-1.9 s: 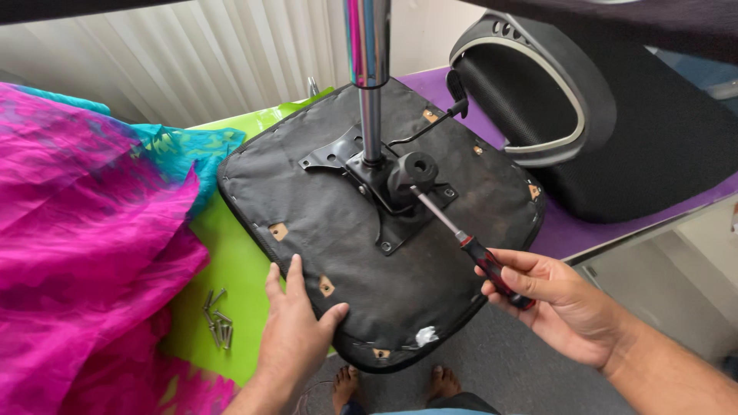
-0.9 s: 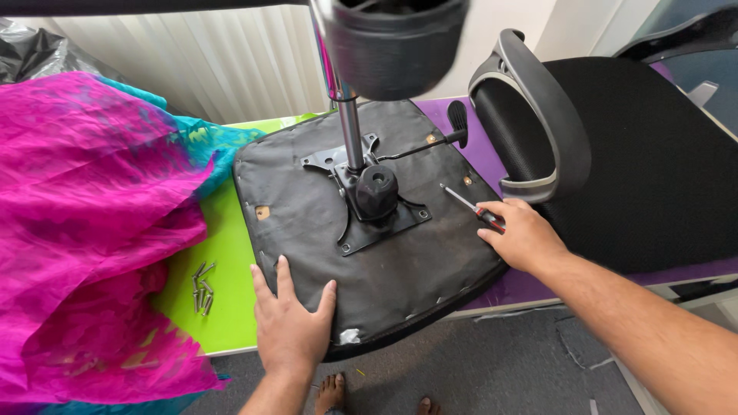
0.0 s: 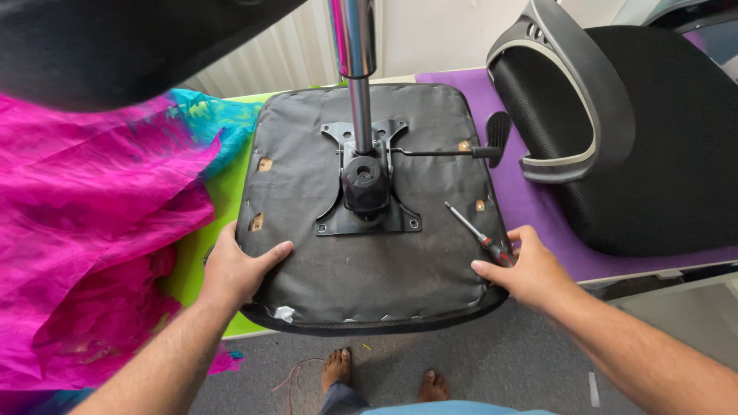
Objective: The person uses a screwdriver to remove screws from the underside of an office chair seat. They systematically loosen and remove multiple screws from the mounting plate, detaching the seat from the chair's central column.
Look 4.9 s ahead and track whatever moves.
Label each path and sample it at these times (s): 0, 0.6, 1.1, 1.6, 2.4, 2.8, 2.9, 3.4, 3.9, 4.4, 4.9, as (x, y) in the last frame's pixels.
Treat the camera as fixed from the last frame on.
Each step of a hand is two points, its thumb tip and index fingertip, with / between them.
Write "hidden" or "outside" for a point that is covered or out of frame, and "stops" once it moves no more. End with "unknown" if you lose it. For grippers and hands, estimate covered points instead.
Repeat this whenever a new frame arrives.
red and black screwdriver: (483, 240) (429, 284) (477, 241) (486, 230) (477, 225) (462, 217) (458, 216) (445, 219) (446, 219) (447, 209) (444, 210)
black office chair seat with chrome column: (369, 205) (353, 198) (336, 199) stops
left hand: (288, 249)/(242, 222) (264, 196)/(241, 156) (305, 212)/(277, 182) stops
right hand: (474, 267)/(506, 243) (429, 315)/(451, 287) (490, 256)/(479, 249) (495, 226)/(500, 223) (484, 222)/(490, 220) (462, 209)/(469, 197) (458, 199)/(474, 192) (443, 222)/(446, 197) (446, 211)/(453, 200) (438, 185)/(449, 179) (436, 196)/(442, 185)

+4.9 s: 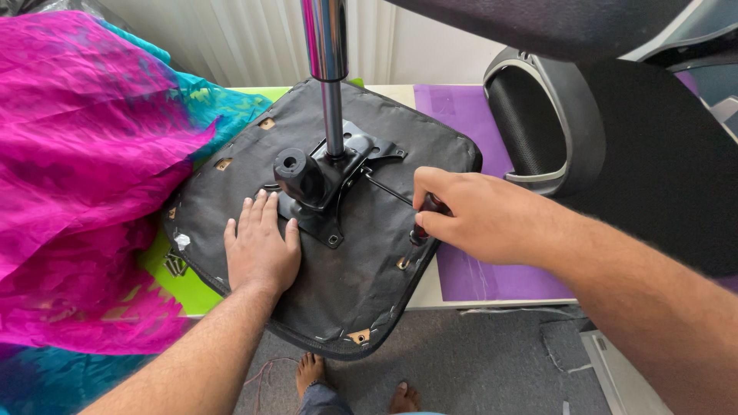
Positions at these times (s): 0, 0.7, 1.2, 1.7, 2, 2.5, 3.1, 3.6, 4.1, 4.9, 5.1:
right hand: (410, 218)/(421, 206) (420, 208)/(453, 208) (427, 228)/(435, 212) (417, 225)/(443, 217) (420, 220)/(444, 216) (421, 208)/(440, 215) (418, 223)/(438, 222) (420, 233)/(434, 218) (418, 229)/(433, 220) (432, 216)/(455, 217) (428, 233)/(441, 224)

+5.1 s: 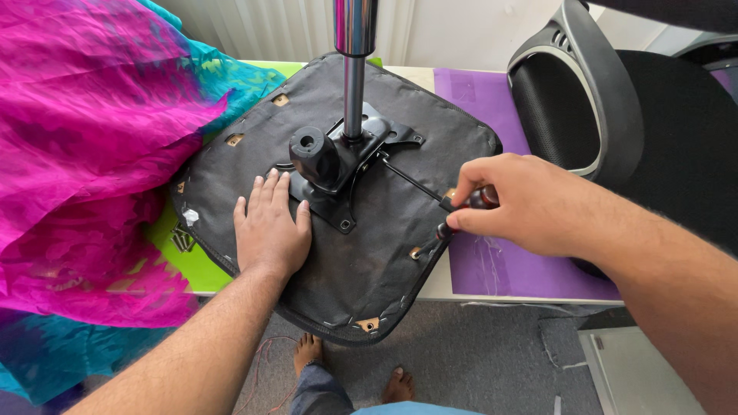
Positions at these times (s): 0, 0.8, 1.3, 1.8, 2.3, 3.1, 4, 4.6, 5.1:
red and black screwdriver: (447, 227) (436, 212) (448, 215) (447, 236) (443, 239) (450, 238) (453, 240) (449, 234) (450, 232)
left hand: (305, 205)/(282, 172) (297, 203)/(269, 168) (288, 195)/(280, 187) (296, 189)/(287, 160) stops
right hand: (452, 224)/(465, 214) (439, 194)/(456, 187) (454, 192)/(481, 204) (449, 226)/(470, 221) (444, 235)/(461, 236) (455, 213)/(491, 229) (464, 243)/(476, 233) (456, 224)/(474, 219) (456, 211)/(474, 206)

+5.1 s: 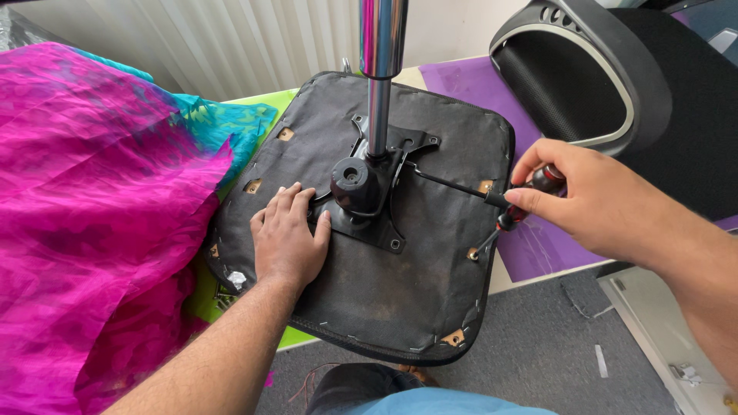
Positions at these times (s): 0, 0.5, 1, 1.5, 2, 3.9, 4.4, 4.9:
red and black screwdriver: (507, 219) (504, 212) (510, 214) (512, 211) (516, 208) (510, 210) (516, 206) (506, 210)
right hand: (510, 198)/(521, 189) (513, 186)/(505, 164) (538, 184)/(536, 172) (552, 176)/(534, 164) (551, 170)/(549, 149) (557, 174)/(536, 164) (552, 170)/(545, 148) (533, 178)/(522, 161)

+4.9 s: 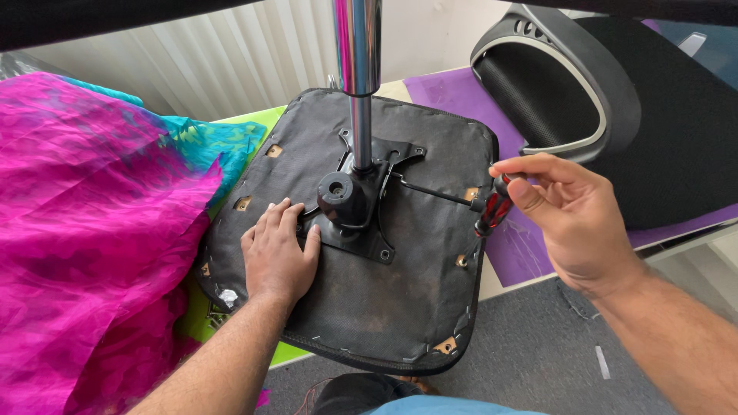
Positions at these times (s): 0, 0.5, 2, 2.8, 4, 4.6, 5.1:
right hand: (511, 188)/(500, 171) (522, 183)/(517, 174) (521, 188)/(524, 175) (532, 181)/(518, 167) (517, 169)/(507, 154) (517, 185)/(509, 158) (540, 189)/(531, 170)

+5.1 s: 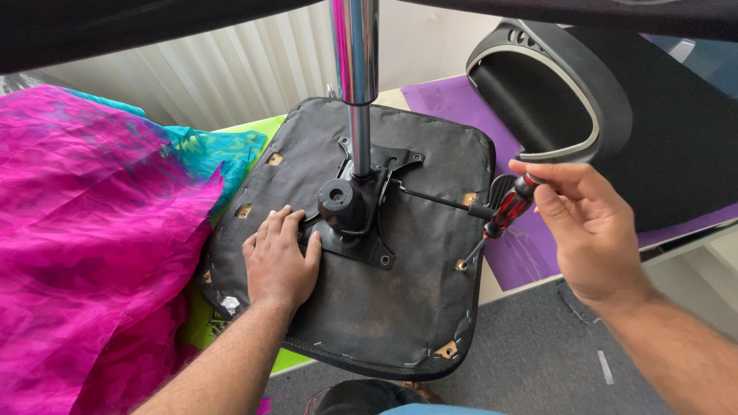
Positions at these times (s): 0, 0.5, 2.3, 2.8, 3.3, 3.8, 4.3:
red and black screwdriver: (498, 222) (495, 221) (484, 222) (488, 221) (481, 222) (480, 224) (487, 222)
right hand: (538, 196)/(529, 177) (533, 187)/(521, 171) (498, 204)/(490, 177) (498, 199)/(505, 172) (506, 198)/(498, 177) (503, 192)/(490, 175) (512, 187)/(512, 161)

